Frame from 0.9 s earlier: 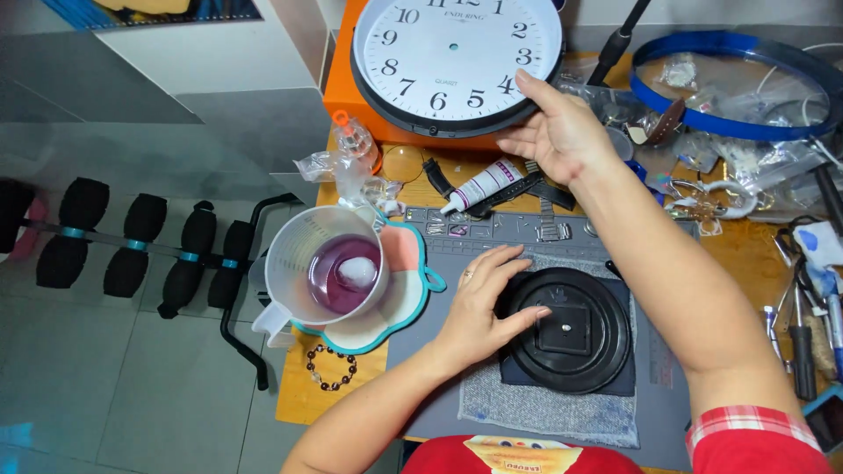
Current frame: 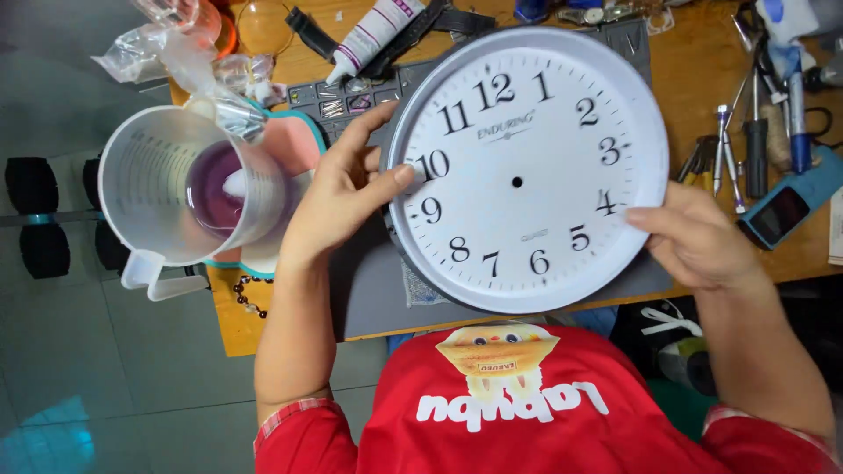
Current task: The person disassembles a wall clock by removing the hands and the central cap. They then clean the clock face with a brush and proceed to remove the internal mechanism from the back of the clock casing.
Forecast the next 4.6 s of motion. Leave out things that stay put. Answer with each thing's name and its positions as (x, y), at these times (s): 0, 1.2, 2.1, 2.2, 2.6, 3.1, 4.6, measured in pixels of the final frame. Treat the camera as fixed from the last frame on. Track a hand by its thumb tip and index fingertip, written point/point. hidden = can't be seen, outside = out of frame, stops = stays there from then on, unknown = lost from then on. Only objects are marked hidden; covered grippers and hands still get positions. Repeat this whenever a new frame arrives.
white round wall clock: (518, 182) (503, 187) (500, 187) stops
left hand: (404, 168)/(399, 106) (421, 145)/(409, 108) (422, 144)/(412, 110) (425, 142)/(416, 110) (423, 141)/(411, 109) (420, 148)/(408, 117) (392, 133)/(377, 100)
right hand: (633, 214)/(608, 184) (588, 228)/(623, 156) (590, 231)/(627, 163) (592, 228)/(626, 166) (610, 215)/(627, 176) (707, 132)/(705, 121) (642, 50)/(640, 52)

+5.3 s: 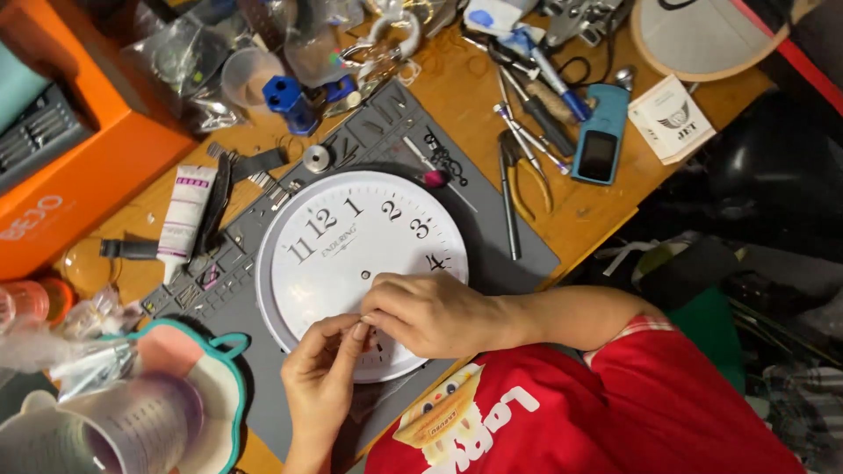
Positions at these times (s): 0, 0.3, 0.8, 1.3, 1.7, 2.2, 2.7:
small metal nut: (362, 319) (370, 333) (325, 330) (325, 323) (328, 312) (287, 318) (270, 296)
left hand: (362, 333)/(364, 326) (358, 332)/(365, 336) (308, 332)/(321, 337) (316, 336)/(323, 336) (324, 323)/(324, 324) (275, 319)/(277, 320) (261, 300)/(263, 302)
right hand: (368, 317)/(371, 314) (391, 300)/(387, 293) (514, 112)/(506, 106) unknown

